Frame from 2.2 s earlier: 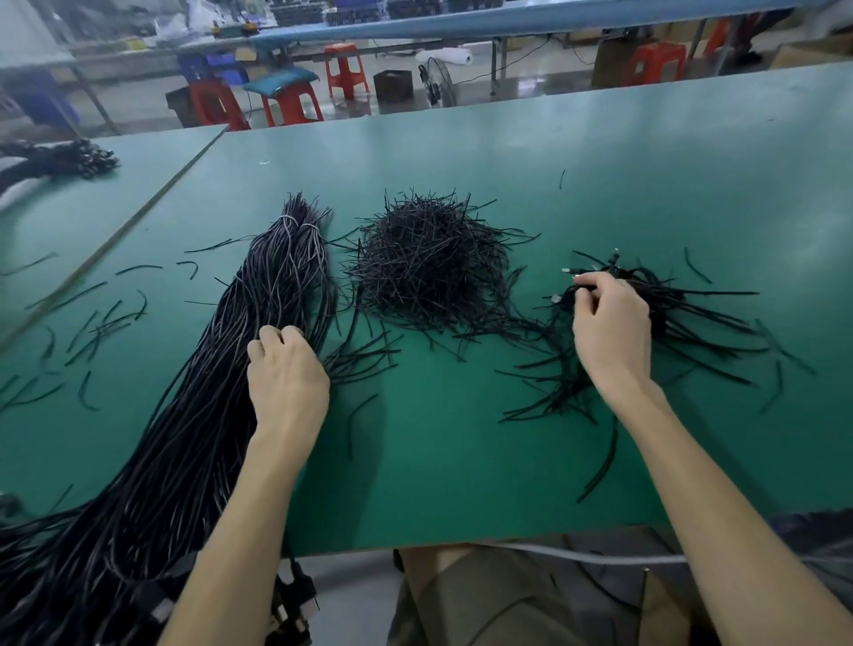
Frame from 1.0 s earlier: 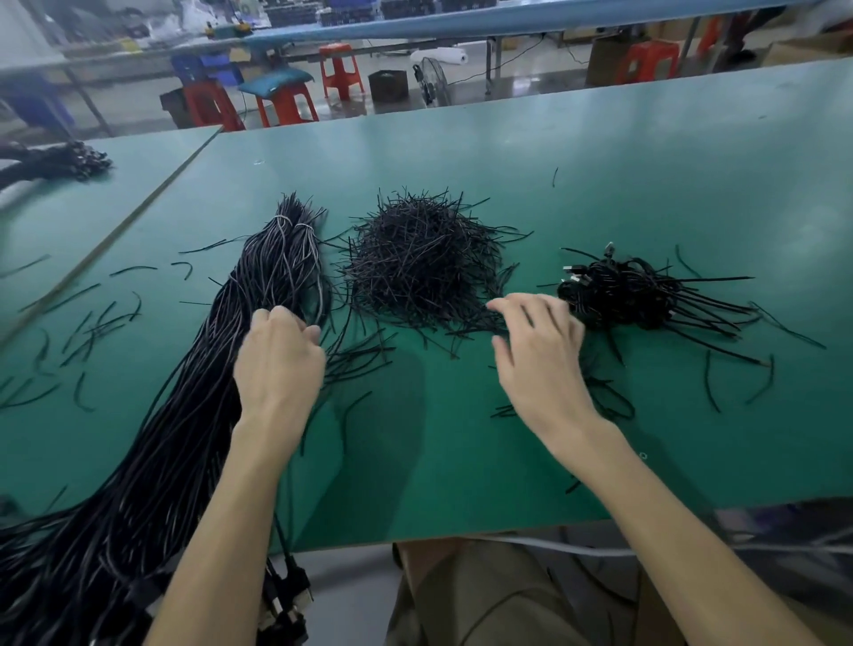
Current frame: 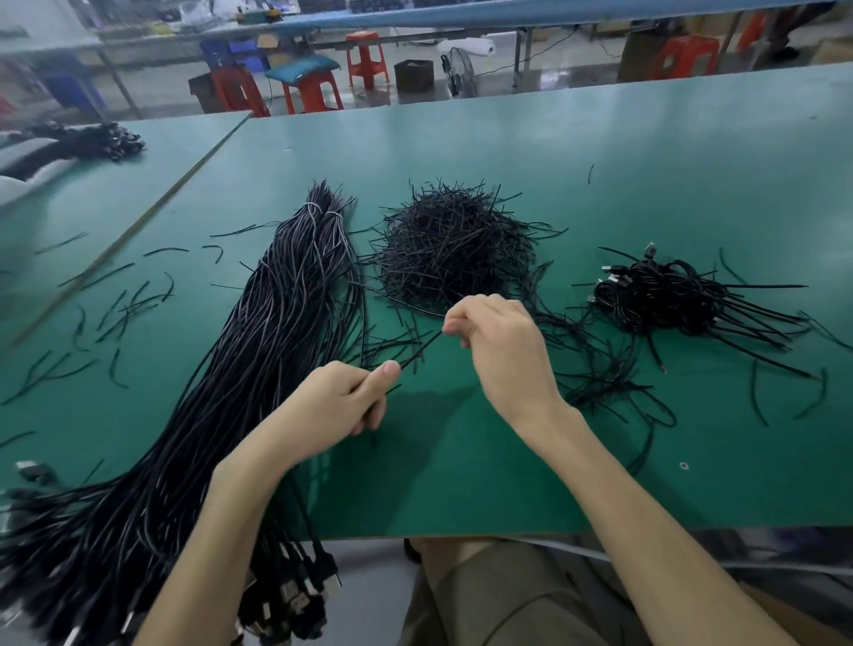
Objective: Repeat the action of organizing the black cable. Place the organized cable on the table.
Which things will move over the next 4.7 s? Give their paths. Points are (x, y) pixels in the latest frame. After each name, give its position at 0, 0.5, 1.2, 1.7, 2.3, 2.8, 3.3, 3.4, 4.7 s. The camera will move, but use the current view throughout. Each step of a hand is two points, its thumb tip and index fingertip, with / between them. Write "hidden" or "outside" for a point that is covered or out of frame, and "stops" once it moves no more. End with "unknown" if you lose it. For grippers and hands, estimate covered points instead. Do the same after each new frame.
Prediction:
black USB cable: (412, 360) (401, 343) (426, 344) (439, 264) (446, 292) (418, 309) (412, 338) (415, 337) (465, 346)
left hand: (397, 359)/(373, 425) (392, 327)/(376, 385) (403, 369)/(376, 420) (423, 276)/(425, 320) (422, 285)/(434, 292) (349, 262)/(396, 254) (330, 288)/(352, 280) (342, 274)/(363, 287) (486, 331)/(455, 382)
right hand: (452, 319)/(452, 328) (424, 337)/(426, 305) (472, 301)/(467, 317) (492, 298)/(480, 295) (481, 285)/(482, 319) (470, 315)/(478, 348) (456, 345)/(473, 363) (461, 335)/(474, 354) (482, 351)/(472, 358)

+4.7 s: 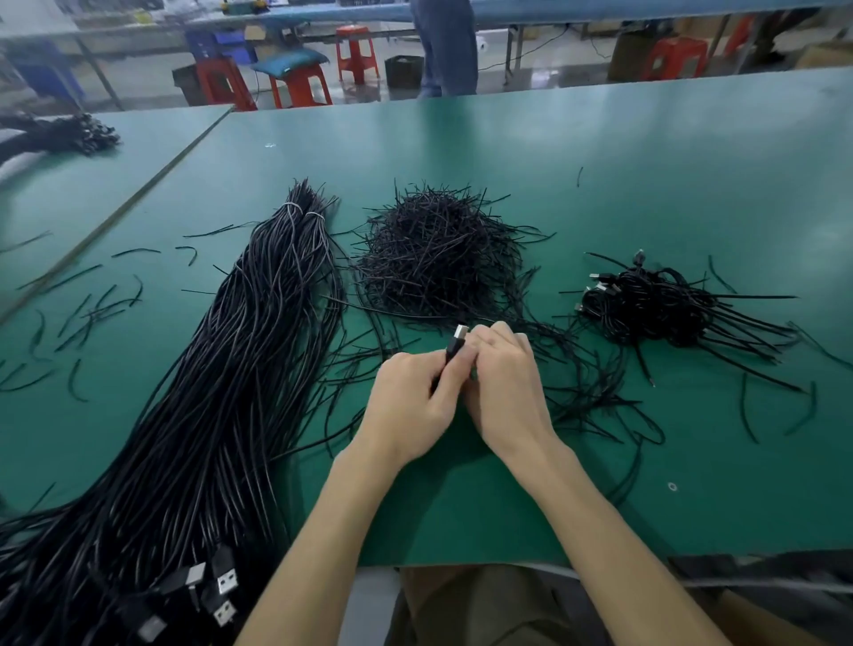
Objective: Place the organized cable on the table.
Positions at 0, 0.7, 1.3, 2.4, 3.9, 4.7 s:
black USB cable: (448, 360) (430, 330) (395, 337) (442, 345) (432, 347) (444, 342)
left hand: (469, 345)/(437, 399) (444, 339)/(448, 328) (363, 302)/(360, 351) (446, 333)/(477, 368) (428, 323)/(453, 356) (445, 334)/(460, 365)
right hand: (466, 363)/(456, 371) (480, 327)/(468, 330) (420, 370)/(447, 388) (482, 324)/(484, 367) (428, 373)/(434, 347) (436, 371)/(451, 329)

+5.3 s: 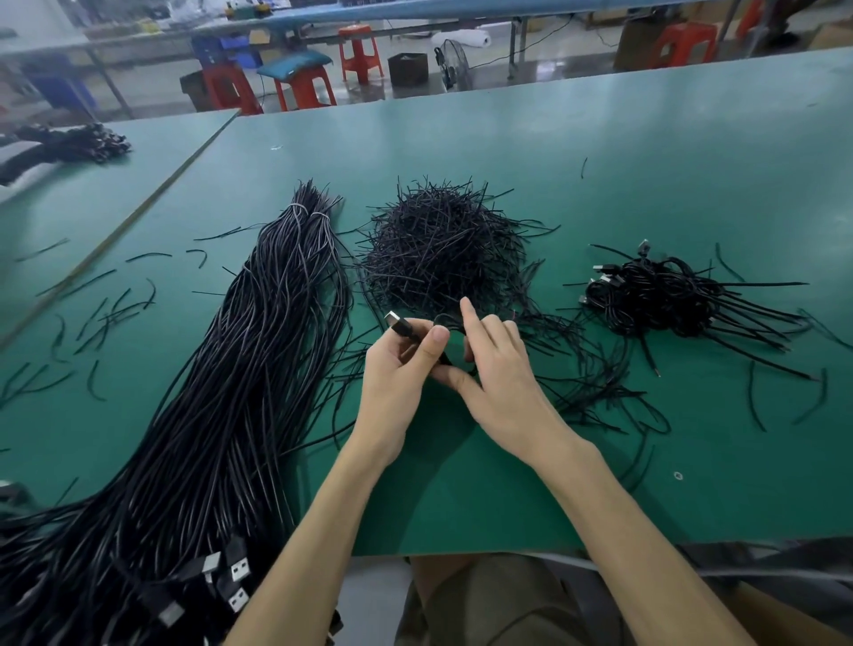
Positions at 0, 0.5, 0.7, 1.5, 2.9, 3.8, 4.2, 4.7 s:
black USB cable: (429, 345) (427, 346) (432, 348) (437, 346) (439, 350) (444, 343) (449, 348) (385, 308)
left hand: (444, 330)/(447, 339) (420, 319)/(436, 345) (420, 319)/(439, 346) (427, 313)/(452, 356) (432, 332)/(433, 343) (436, 328)/(423, 360) (448, 331)/(455, 371) (376, 290)/(391, 328)
right hand: (439, 359)/(471, 294) (428, 372)/(466, 292) (450, 362)/(467, 303) (457, 359)/(460, 308) (484, 368)/(461, 348) (469, 370)/(456, 324) (481, 362)/(460, 348) (510, 333)/(522, 327)

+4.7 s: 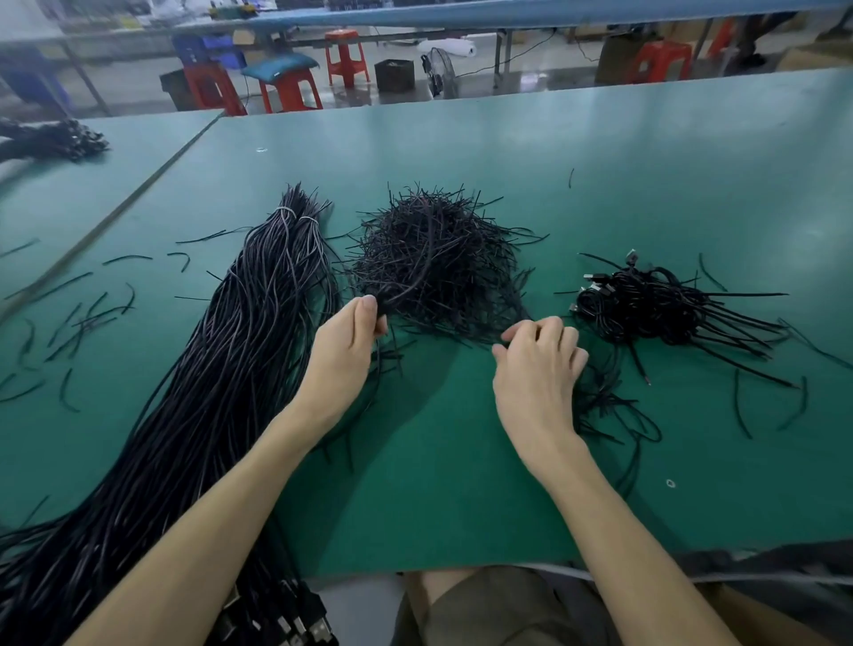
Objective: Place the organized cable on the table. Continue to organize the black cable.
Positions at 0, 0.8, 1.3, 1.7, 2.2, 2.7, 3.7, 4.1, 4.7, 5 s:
black USB cable: (378, 316) (397, 322) (425, 330) (435, 340) (444, 360) (438, 345) (425, 356) (442, 337) (438, 340) (426, 348)
black twist tie: hidden (482, 334) (449, 347) (434, 355) (435, 365) (433, 353) (440, 350) (444, 345) (448, 343) (438, 348)
left hand: (369, 297)/(384, 336) (387, 314)/(391, 354) (414, 316)/(419, 362) (424, 323)/(406, 370) (432, 337)/(418, 388) (421, 328)/(411, 372) (409, 364)/(455, 326) (429, 331)/(440, 321) (434, 352)/(452, 321) (436, 342)/(427, 358)
right hand: (503, 340)/(515, 334) (491, 332)/(490, 336) (454, 344)/(461, 350) (436, 361)/(446, 361) (422, 378)/(425, 336) (437, 362)/(431, 368) (449, 355)/(445, 363) (459, 347)/(449, 341) (463, 346)/(457, 354) (447, 352)/(449, 367)

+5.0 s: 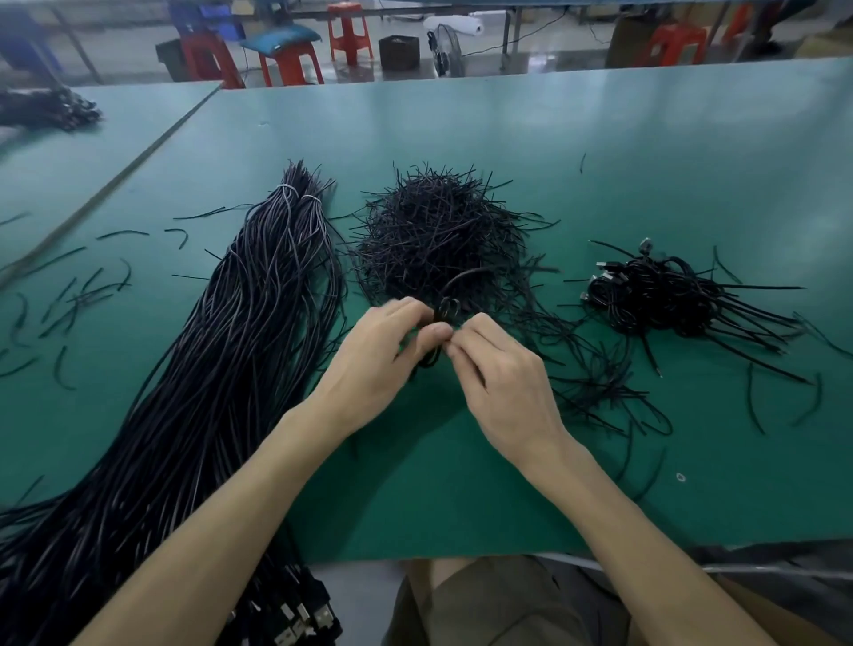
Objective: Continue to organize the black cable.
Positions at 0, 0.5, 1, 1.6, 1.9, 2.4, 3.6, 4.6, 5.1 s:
black USB cable: (439, 333) (452, 322) (471, 311) (596, 300) stops
black twist tie: (446, 334) (451, 331) (467, 310) hidden hidden hidden hidden hidden hidden
black USB cable: hidden hidden hidden hidden hidden (397, 336) (440, 308) (361, 312) (372, 334)
left hand: (445, 327)/(435, 344) (439, 331)/(439, 317) (410, 301)/(417, 303) (266, 330)/(255, 312) (265, 314)/(251, 312) (395, 333)/(392, 338) (413, 319)/(427, 352) (328, 271)/(354, 290) (338, 271)/(336, 324)
right hand: (456, 339)/(458, 354) (462, 330)/(465, 336) (488, 322)/(495, 296) (594, 307)/(602, 291) (594, 303)/(598, 293) (482, 335)/(468, 295) (472, 317)/(484, 292) (426, 363)/(429, 369) (420, 366)/(431, 376)

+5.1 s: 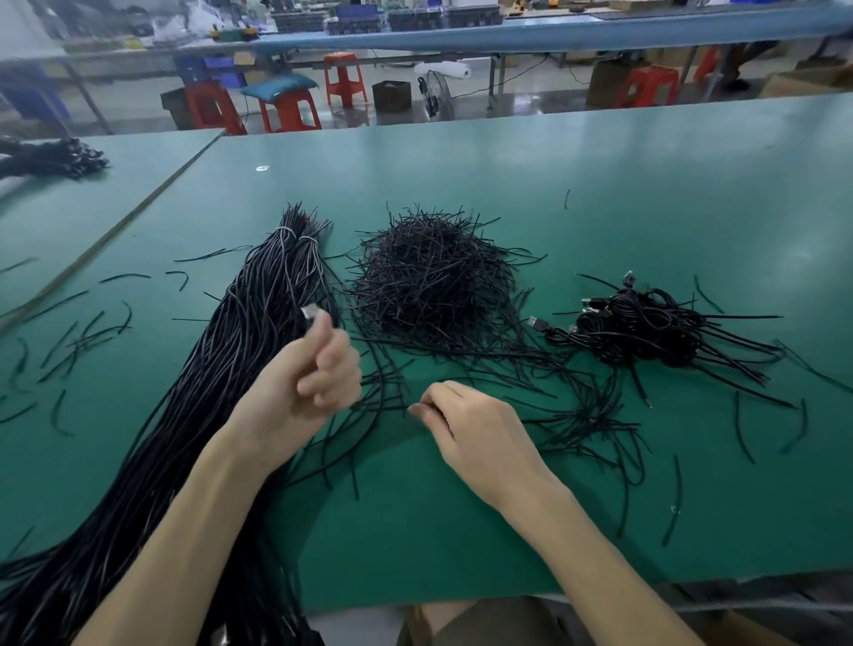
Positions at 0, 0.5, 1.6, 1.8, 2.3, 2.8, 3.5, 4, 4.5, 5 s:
black USB cable: (367, 373) (415, 384) (404, 387) (414, 401) (395, 371) (388, 372) (410, 397) (400, 377) (391, 371) (417, 395)
left hand: (333, 315)/(331, 366) (427, 406)/(442, 400) (415, 376)/(389, 436) (423, 402)/(389, 439) (396, 354)/(422, 332) (377, 343)/(366, 406) (419, 389)/(386, 440) (421, 386)/(411, 410) (401, 358)/(432, 341) (421, 378)/(431, 409)
right hand: (414, 403)/(425, 412) (437, 373)/(449, 406) (412, 398)/(456, 428) (427, 384)/(460, 423) (411, 409)/(417, 416) (398, 420)/(431, 434) (430, 385)/(452, 402) (442, 377)/(438, 382) (418, 399)/(420, 398) (397, 433)/(404, 356)

